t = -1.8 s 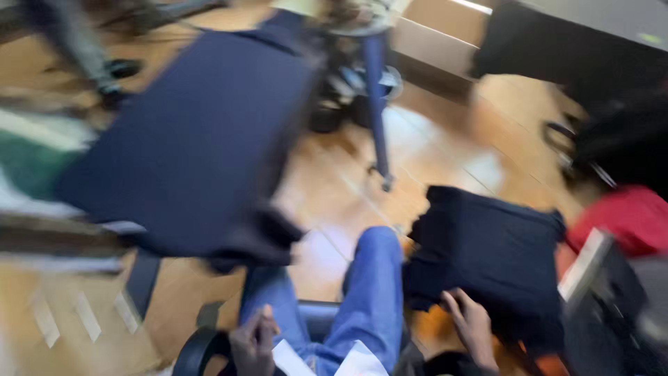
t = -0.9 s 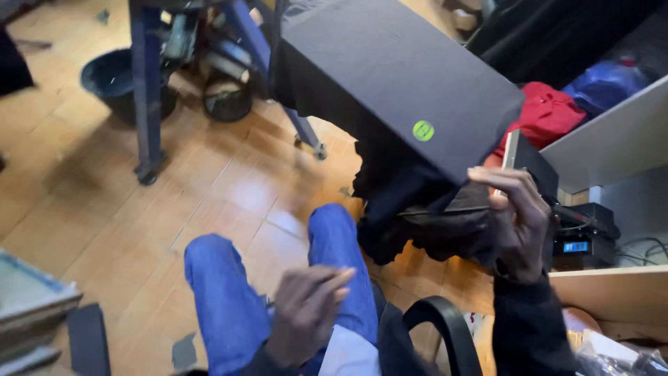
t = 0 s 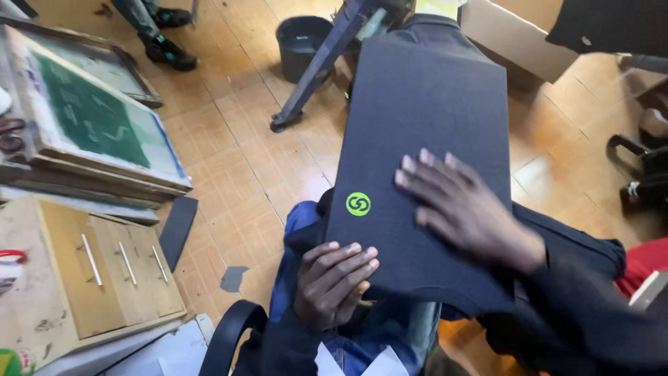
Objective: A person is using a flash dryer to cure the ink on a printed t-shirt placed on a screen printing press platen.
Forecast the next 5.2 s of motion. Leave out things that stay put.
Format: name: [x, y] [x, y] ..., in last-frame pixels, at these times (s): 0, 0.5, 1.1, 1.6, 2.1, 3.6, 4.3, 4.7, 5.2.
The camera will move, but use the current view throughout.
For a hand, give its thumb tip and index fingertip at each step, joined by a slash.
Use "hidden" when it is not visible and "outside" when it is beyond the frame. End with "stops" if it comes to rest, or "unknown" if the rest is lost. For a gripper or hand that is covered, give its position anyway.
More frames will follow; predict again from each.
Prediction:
dark t-shirt with green logo on platen: [428, 167] [423, 169] [435, 155] [440, 153] [439, 172] [450, 150] [445, 167] [445, 167] [427, 164]
left hand: [365, 283]/[379, 263] [361, 288]/[369, 270] [449, 265]/[442, 178] [428, 241]/[403, 163] [427, 248]/[405, 166] [423, 256]/[413, 183] [398, 277]/[382, 207] [405, 272]/[382, 188] [384, 267]/[360, 193]
right hand: [417, 218]/[400, 178] [434, 88]/[439, 48] [414, 234]/[422, 183] [485, 227]/[507, 181] [451, 237]/[462, 188] [434, 268]/[432, 219] [468, 239]/[472, 194] [465, 241]/[469, 197] [449, 234]/[488, 184]

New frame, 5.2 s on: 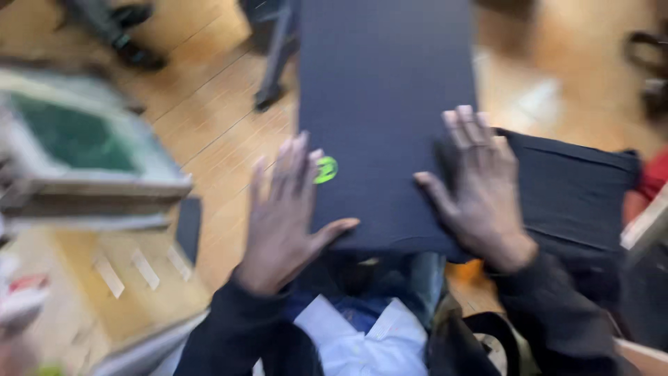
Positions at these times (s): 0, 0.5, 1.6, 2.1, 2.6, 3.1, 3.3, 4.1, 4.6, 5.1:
dark t-shirt with green logo on platen: [386, 110] [349, 118] [255, 7] hidden hidden hidden hidden hidden hidden hidden
dark t-shirt with green logo on platen: hidden hidden outside [467, 93] [378, 117] [378, 116] [382, 118] [388, 122] stops
left hand: [356, 223]/[318, 154] [338, 238]/[345, 222] [439, 246]/[449, 217] [510, 266]/[501, 198] [385, 277]/[381, 208] [324, 222]/[276, 169] [355, 208]/[343, 154] [359, 228]/[322, 162] [359, 228]/[337, 163] [355, 235]/[329, 167]
right hand: [420, 177]/[450, 117] [402, 198]/[392, 191] [484, 206]/[477, 195] [500, 193]/[494, 148] [421, 192]/[408, 135] [436, 169]/[472, 116] [413, 193]/[421, 141] [417, 191]/[424, 141] stops

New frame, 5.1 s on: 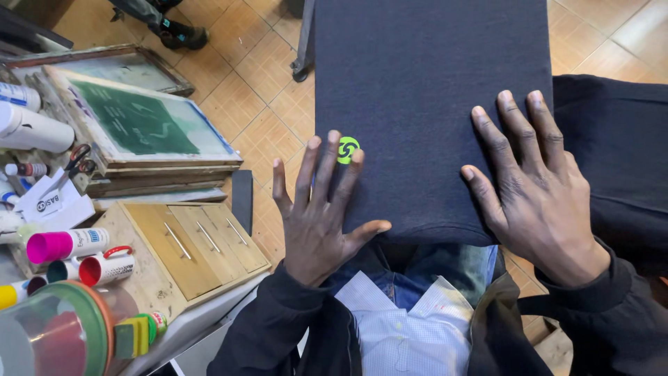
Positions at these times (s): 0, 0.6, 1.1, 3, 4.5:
dark t-shirt with green logo on platen: [433, 94] [413, 92] [414, 78] outside hidden
dark t-shirt with green logo on platen: hidden hidden hidden outside [451, 83]
left hand: [392, 226]/[361, 153] [436, 190]/[419, 111] [446, 192]/[412, 97] [338, 212]/[345, 198] [468, 259]/[476, 171]
right hand: [467, 170]/[479, 112] [419, 189]/[403, 144] [429, 182]/[419, 117] [486, 230]/[471, 216] [489, 170]/[481, 115]

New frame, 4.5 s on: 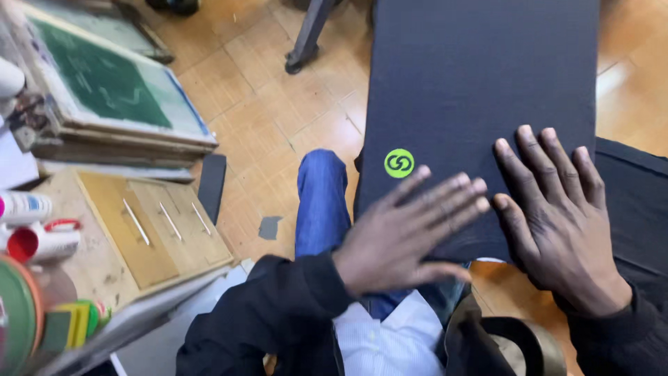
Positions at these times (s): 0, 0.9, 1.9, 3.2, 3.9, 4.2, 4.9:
dark t-shirt with green logo on platen: [480, 110] [480, 105] [487, 110] [470, 87] [458, 97] [438, 105] [231, 20]
left hand: [469, 281]/[488, 198] [451, 190]/[438, 113] [428, 222]/[400, 143] [448, 236]/[462, 179] [442, 254]/[456, 186] [435, 262]/[440, 191] [342, 222]/[352, 208]
right hand: [501, 199]/[502, 146] [500, 166]/[501, 110] [501, 181]/[553, 112] [462, 188]/[457, 145] [502, 157]/[518, 102] [472, 194]/[476, 140] [457, 264]/[441, 240]

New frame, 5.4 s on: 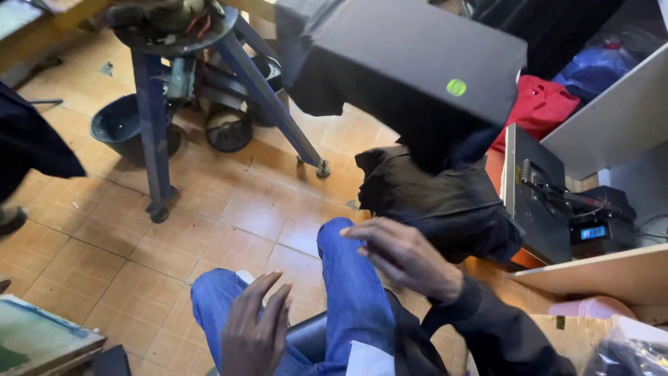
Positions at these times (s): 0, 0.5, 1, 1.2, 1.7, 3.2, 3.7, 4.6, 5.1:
dark t-shirt with green logo on platen: [412, 57] [316, 164] [240, 206] [238, 207] [230, 196] [240, 195] [241, 202] [235, 209] [230, 209]
dark t-shirt with green logo on platen: [29, 146] outside stops
left hand: [287, 299]/[291, 285] [383, 268]/[334, 212] [280, 303]/[250, 249] [242, 290]/[203, 255] [238, 300]/[189, 264] [275, 275]/[239, 229] [252, 262]/[211, 223] [230, 338]/[233, 308] [211, 351]/[218, 317]
right hand: [361, 253]/[345, 238] [346, 220]/[328, 178] [316, 235]/[294, 197] [314, 235]/[293, 198] [300, 265]/[274, 228] [291, 261]/[264, 222] [296, 246]/[272, 209] [306, 275]/[275, 240] [299, 273]/[269, 241]

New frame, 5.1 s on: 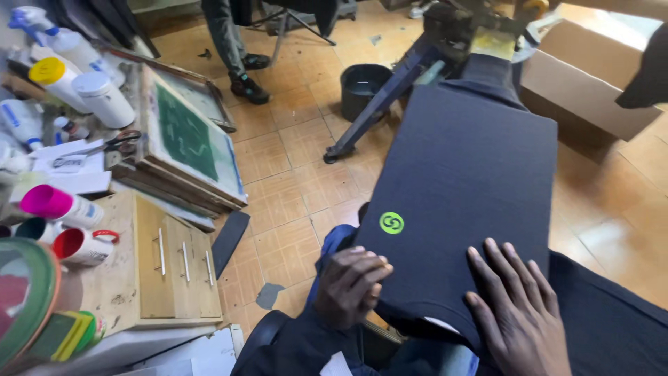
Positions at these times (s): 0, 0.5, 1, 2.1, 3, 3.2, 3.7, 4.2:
dark t-shirt with green logo on platen: [470, 204] [319, 152] [422, 77] hidden hidden hidden hidden hidden
dark t-shirt with green logo on platen: [647, 78] outside outside [490, 194] [479, 186] [483, 185] [492, 178] [483, 196]
dark t-shirt with green logo on platen: [292, 10] outside hidden hidden hidden hidden hidden hidden
left hand: [378, 286]/[391, 268] [254, 228]/[278, 232] [422, 325]/[428, 314] [486, 309]/[493, 250] [420, 256]/[411, 207] [422, 254]/[407, 197] [447, 265]/[442, 211] [459, 274]/[458, 216]
right hand: [471, 297]/[473, 252] [471, 328]/[453, 313] [532, 324]/[518, 312] [538, 278]/[555, 236] [472, 272]/[489, 226] [473, 272]/[495, 224] [453, 267]/[455, 224] [479, 285]/[493, 235]

